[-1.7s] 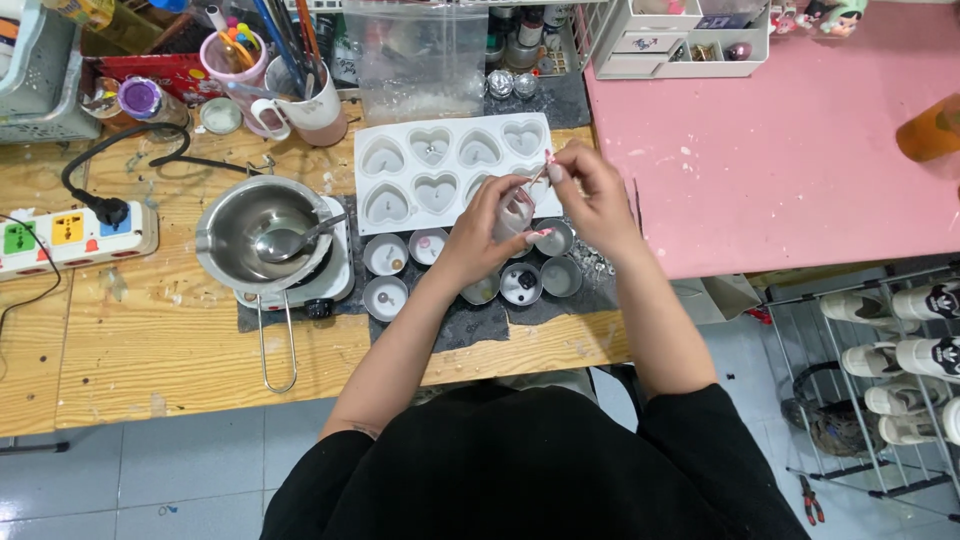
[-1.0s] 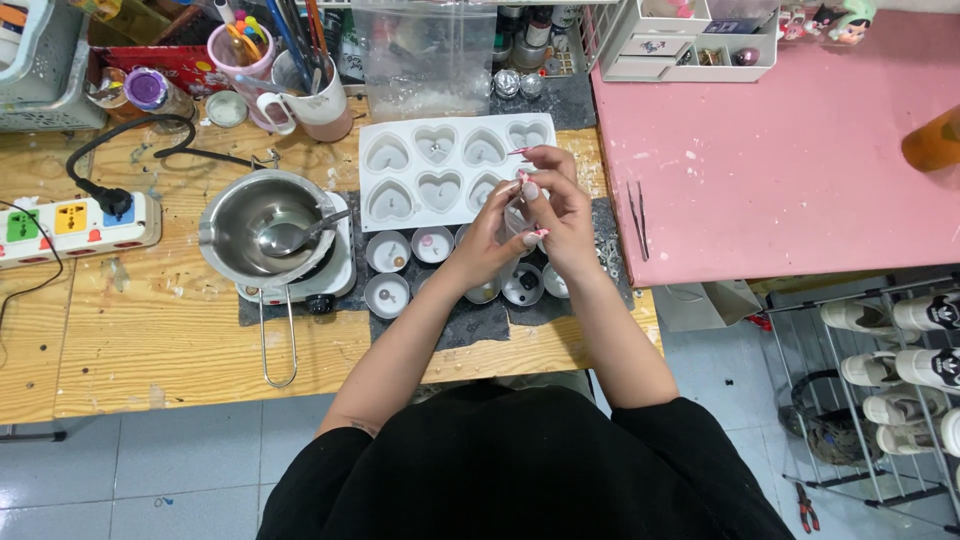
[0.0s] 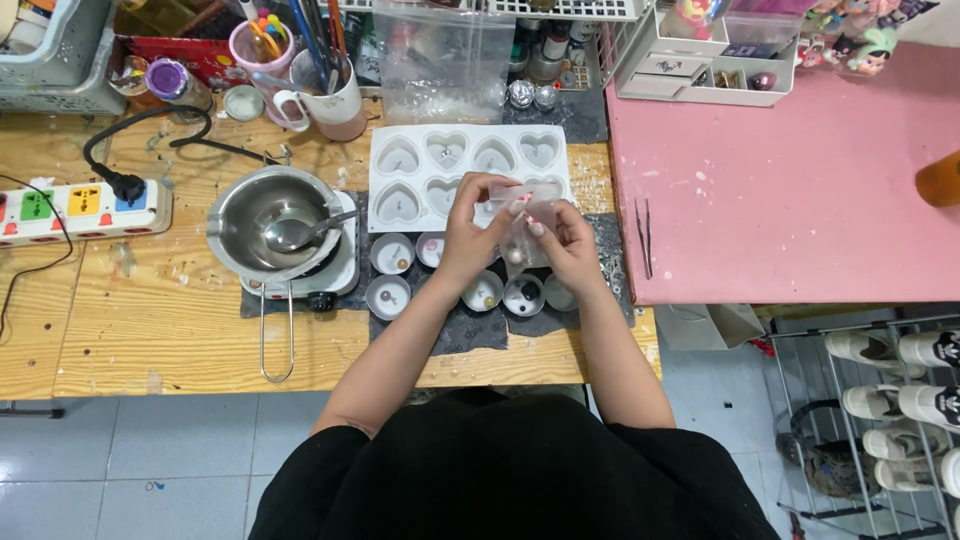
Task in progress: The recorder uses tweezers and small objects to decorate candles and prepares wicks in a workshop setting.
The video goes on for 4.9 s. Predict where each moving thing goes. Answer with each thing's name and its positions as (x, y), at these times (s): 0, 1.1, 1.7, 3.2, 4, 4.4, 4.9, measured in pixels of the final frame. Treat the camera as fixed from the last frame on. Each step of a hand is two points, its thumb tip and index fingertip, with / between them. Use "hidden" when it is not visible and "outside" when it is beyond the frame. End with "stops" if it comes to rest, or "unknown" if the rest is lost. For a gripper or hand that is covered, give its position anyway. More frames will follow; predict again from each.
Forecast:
small clear plastic zip bag: (523, 229) (523, 250) (524, 260) (618, 179) (625, 170) stops
left hand: (517, 209)/(511, 183) (523, 223)/(511, 226) (526, 227)/(515, 239) (497, 210)/(507, 208) (503, 221)/(500, 218) (505, 223)/(501, 219) (488, 216)/(483, 212)
right hand: (535, 226)/(535, 213) (538, 224)/(527, 236) (546, 218)/(527, 236) (636, 175)/(635, 163) (566, 189)/(579, 196) (573, 177)/(583, 180) (573, 170)/(583, 171)

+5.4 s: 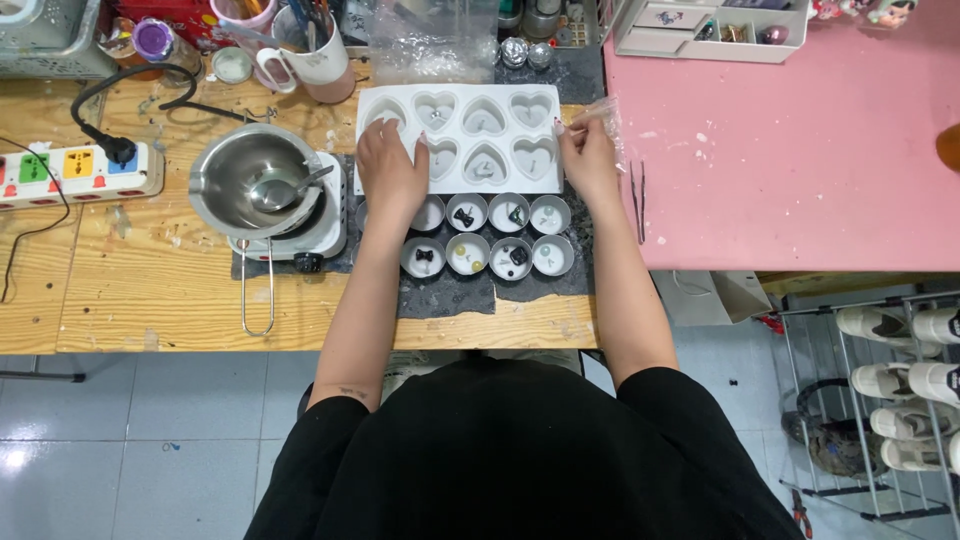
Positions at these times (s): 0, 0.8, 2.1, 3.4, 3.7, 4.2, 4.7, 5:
white silicone heart mold: (459, 139) (464, 135) (466, 137) (473, 139) (469, 141) (467, 158) stops
left hand: (422, 141)/(399, 122) (380, 125)/(366, 109) (356, 95)/(342, 91) (360, 109)/(352, 105) (447, 168)/(425, 123) (461, 198)/(426, 146) (453, 186)/(424, 139) (454, 187)/(424, 137)
right hand: (559, 128)/(574, 129) (562, 121)/(571, 119) (567, 114)/(576, 128) (579, 135)/(588, 135) (523, 165)/(534, 122) (506, 192)/(514, 137) (554, 154)/(567, 115) (560, 146)/(574, 118)

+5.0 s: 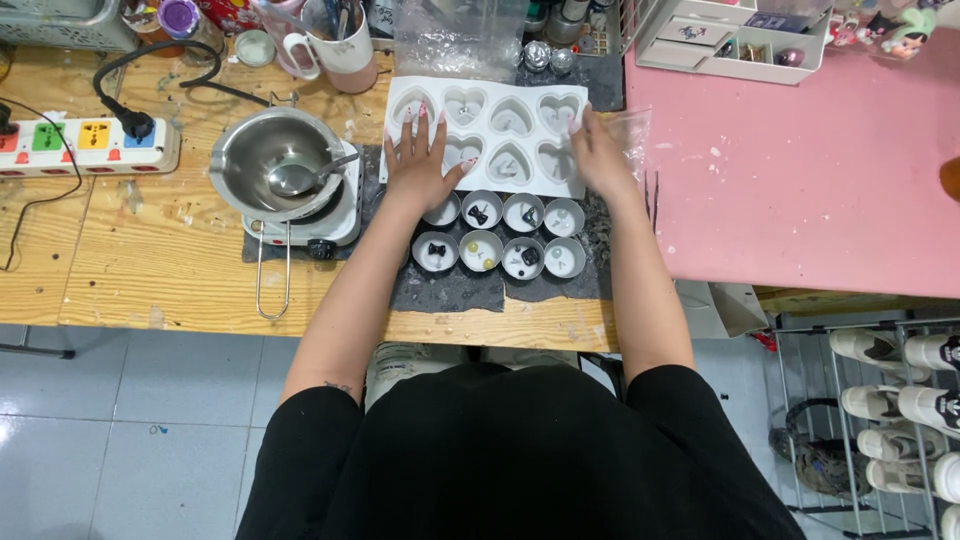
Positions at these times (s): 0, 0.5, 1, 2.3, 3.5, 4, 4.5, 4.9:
small clear plastic zip bag: (631, 139) (631, 139) (631, 139) (631, 139) (624, 139) (617, 148) (592, 195) (569, 211)
left hand: (469, 164)/(443, 113) (470, 163)/(440, 113) (470, 162)/(439, 113) (469, 163)/(439, 115) (556, 195)/(556, 171) (594, 171)/(572, 134) (586, 214)/(581, 150) (548, 193)/(555, 170)
right hand: (575, 131)/(590, 105) (573, 100)/(580, 105) (596, 110)/(585, 80) (574, 139)/(580, 120) (636, 127)/(657, 116) (626, 176)/(632, 175) (612, 228)/(621, 213) (639, 199)/(618, 199)

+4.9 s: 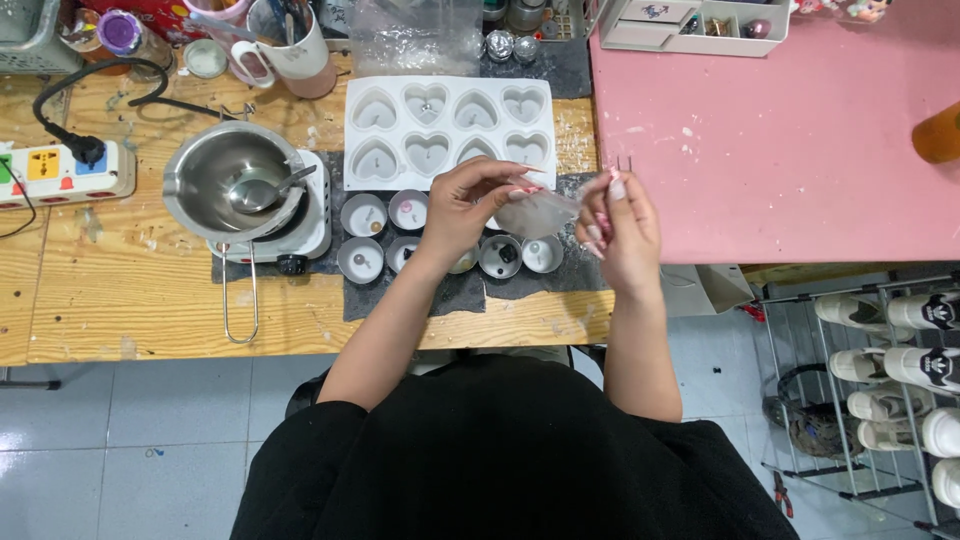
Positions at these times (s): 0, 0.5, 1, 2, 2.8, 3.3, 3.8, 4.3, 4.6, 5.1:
small clear plastic zip bag: (534, 213) (516, 212) (503, 235) (502, 246) (506, 231) (501, 235) (498, 225) (492, 226) (493, 220) (504, 232)
left hand: (516, 190)/(521, 166) (505, 185)/(484, 172) (506, 213)/(506, 227) (508, 223)/(496, 240) (498, 224)/(486, 224) (518, 257)/(497, 190) (515, 251)/(500, 179) (508, 245)/(497, 180) (509, 243)/(492, 181) (517, 253)/(491, 172)
right hand: (610, 188)/(589, 190) (524, 221)/(522, 216) (500, 262)/(529, 250) (498, 246)/(501, 251) (522, 224)/(506, 225) (523, 222)/(522, 238) (527, 216)/(516, 224) (499, 209)/(519, 184) (495, 208)/(496, 177) (529, 215)/(528, 215)

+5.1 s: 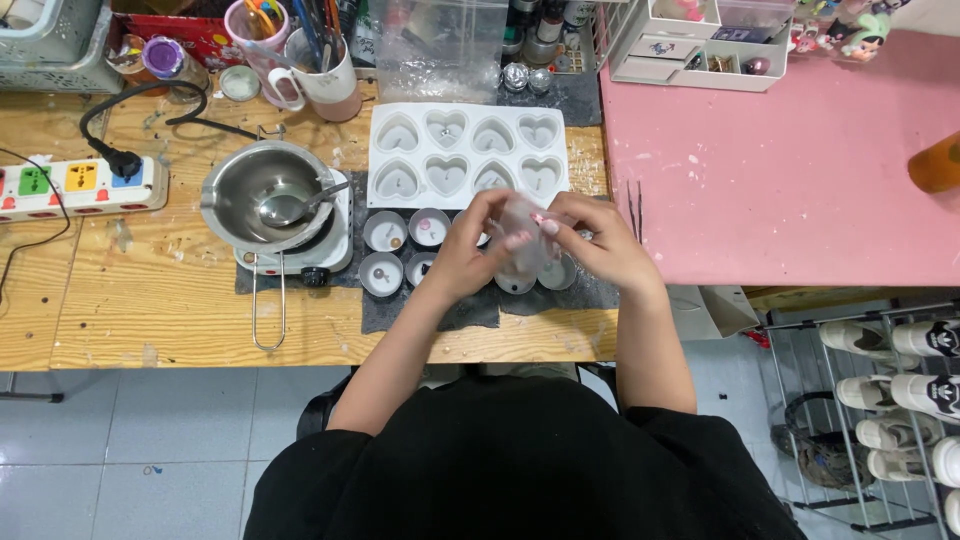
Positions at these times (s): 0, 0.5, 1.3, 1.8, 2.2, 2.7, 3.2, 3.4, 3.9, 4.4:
small clear plastic zip bag: (522, 240) (522, 269) (530, 276) (534, 267) (634, 165) (614, 146) stops
left hand: (536, 259)/(513, 183) (522, 243)/(518, 247) (542, 248)/(537, 247) (529, 242)/(526, 239) (454, 244)/(454, 232) (497, 276)/(498, 238) (495, 277)/(493, 239) (494, 283)/(496, 246) (507, 296)/(514, 261) (504, 299)/(509, 265)
right hand: (546, 224)/(545, 224) (537, 243)/(532, 250) (555, 249)/(541, 248) (559, 243)/(559, 255) (658, 146)/(648, 156) (582, 178)/(616, 140) (531, 272)/(530, 236) (558, 263)/(569, 235) (552, 277)/(586, 244) (551, 277)/(583, 246)

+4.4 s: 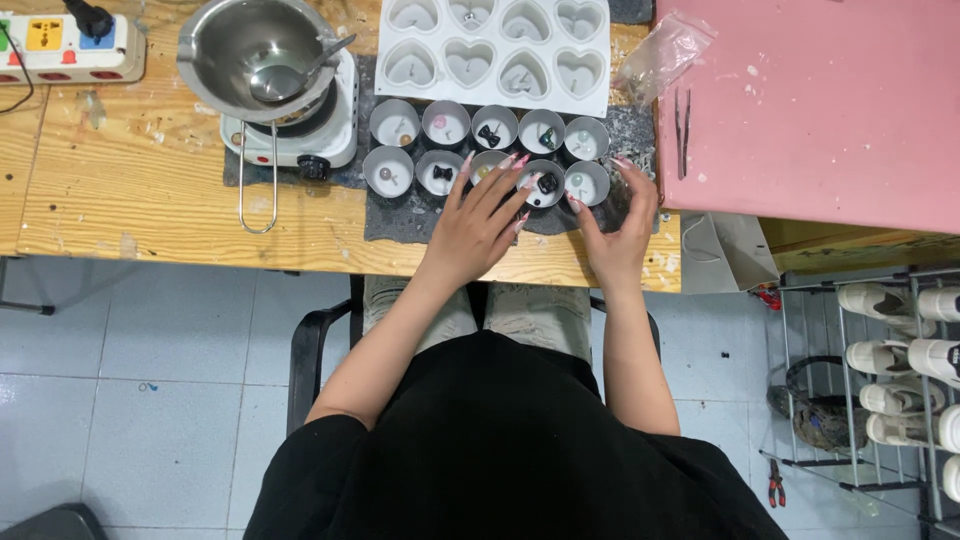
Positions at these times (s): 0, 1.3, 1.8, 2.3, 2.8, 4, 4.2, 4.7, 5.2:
left hand: (522, 223)/(533, 181) (475, 240)/(467, 210) (495, 219)/(469, 206) (491, 219)/(466, 211) (493, 219)/(467, 217) (539, 245)/(543, 213) (542, 223)/(533, 217) (552, 213)/(522, 200) (540, 207)/(526, 209)
right hand: (576, 204)/(618, 168) (499, 198)/(502, 184) (483, 188)/(490, 167) (484, 184)/(501, 171) (492, 194)/(503, 183) (540, 192)/(552, 182) (536, 196)/(551, 187) (552, 181)/(560, 173) (554, 175)/(564, 168)

